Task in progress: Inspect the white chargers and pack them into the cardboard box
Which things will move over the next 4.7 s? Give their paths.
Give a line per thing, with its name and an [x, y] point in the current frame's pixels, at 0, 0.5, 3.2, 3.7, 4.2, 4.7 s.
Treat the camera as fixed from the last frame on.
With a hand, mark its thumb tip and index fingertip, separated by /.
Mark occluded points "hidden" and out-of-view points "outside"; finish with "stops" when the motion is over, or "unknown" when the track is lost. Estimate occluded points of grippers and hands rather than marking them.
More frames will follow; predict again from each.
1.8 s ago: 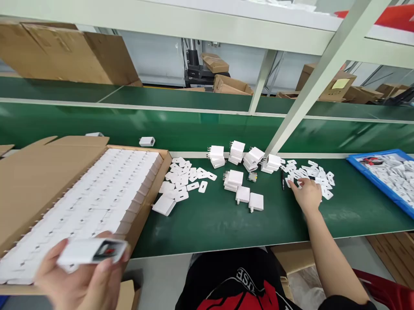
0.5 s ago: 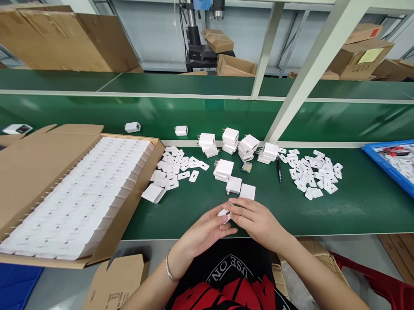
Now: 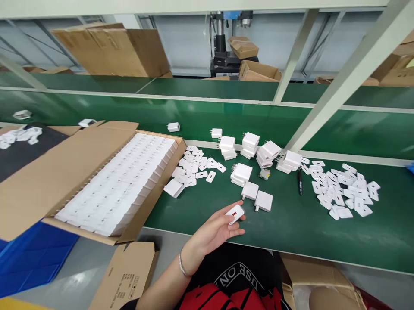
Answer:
white USB charger: [235, 214] [235, 215] hidden hidden [216, 206] [233, 217]
pair of white chargers: hidden hidden [285, 128] [295, 152] [311, 189] [289, 185]
white charger end cap: [235, 214] [236, 216] hidden hidden hidden [233, 225]

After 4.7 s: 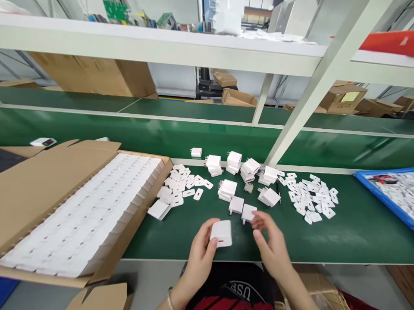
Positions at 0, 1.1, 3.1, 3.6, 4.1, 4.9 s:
white USB charger: [221, 233] [240, 235] hidden hidden [102, 258] [102, 258]
bunch of white chargers: hidden hidden [281, 157] [293, 158] [300, 154] hidden
left hand: [215, 234]/[217, 223] [237, 244]/[238, 224] [118, 257]/[115, 246] unknown
right hand: [257, 225]/[253, 213] [241, 241]/[243, 225] [316, 203]/[317, 200] [291, 164]/[293, 152] [296, 152]/[297, 152] unknown

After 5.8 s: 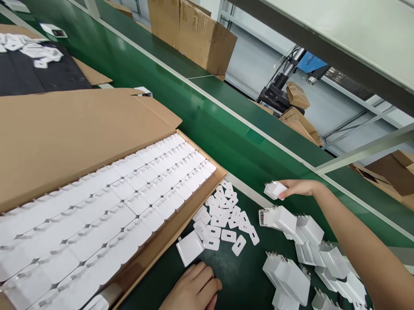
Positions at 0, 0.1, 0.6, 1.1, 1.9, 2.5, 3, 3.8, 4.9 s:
white USB charger: [286, 301] [286, 301] [286, 301] [286, 301] [286, 301] [278, 309] outside outside outside
bunch of white chargers: [275, 189] [277, 192] [300, 198] outside outside outside outside stops
left hand: [207, 287]/[220, 291] [208, 288]/[221, 291] [212, 292]/[221, 292] [214, 300]/[214, 290] [216, 292]/[214, 279] outside/[278, 303] outside outside outside
right hand: [278, 197]/[272, 192] [279, 200]/[274, 193] [292, 204]/[292, 194] outside outside outside outside outside outside

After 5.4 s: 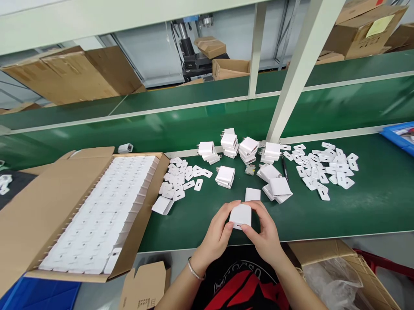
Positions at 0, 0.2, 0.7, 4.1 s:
white USB charger: [241, 216] [240, 216] [240, 215] [220, 219]
left hand: [231, 221]/[240, 203] [231, 221]/[240, 206] [233, 216]/[235, 206] [213, 219]/[210, 209]
right hand: [241, 221]/[241, 208] [240, 222]/[240, 207] [238, 216]/[239, 209] [256, 133]/[257, 124]

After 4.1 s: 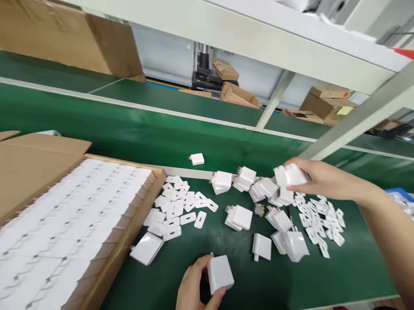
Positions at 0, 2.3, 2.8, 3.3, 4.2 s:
white USB charger: [221, 273] hidden hidden [204, 265] [230, 283]
small stack of white chargers: [290, 176] hidden hidden hidden [310, 221]
white charger with plug pins: hidden [149, 145] [176, 156] [192, 174] [201, 181]
right hand: [285, 185]/[283, 173] [162, 148]/[154, 143] [183, 162]/[178, 156] [192, 182]/[187, 167] [239, 286]/[228, 271]

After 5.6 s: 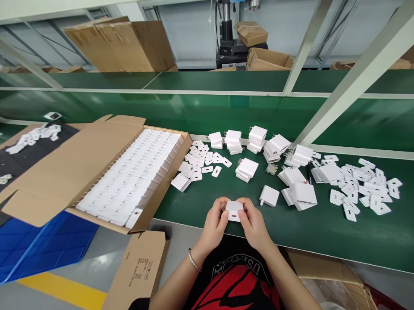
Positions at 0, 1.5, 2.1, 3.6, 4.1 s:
white USB charger: [234, 210] [235, 212] [235, 211] [243, 207] [237, 210]
left hand: [228, 208]/[231, 204] [227, 208]/[238, 206] [223, 208]/[239, 205] [228, 215]/[232, 196] [232, 217]/[231, 202]
right hand: [237, 208]/[235, 208] [237, 210]/[234, 206] [246, 203]/[234, 204] [244, 211]/[243, 200] [233, 216]/[237, 206]

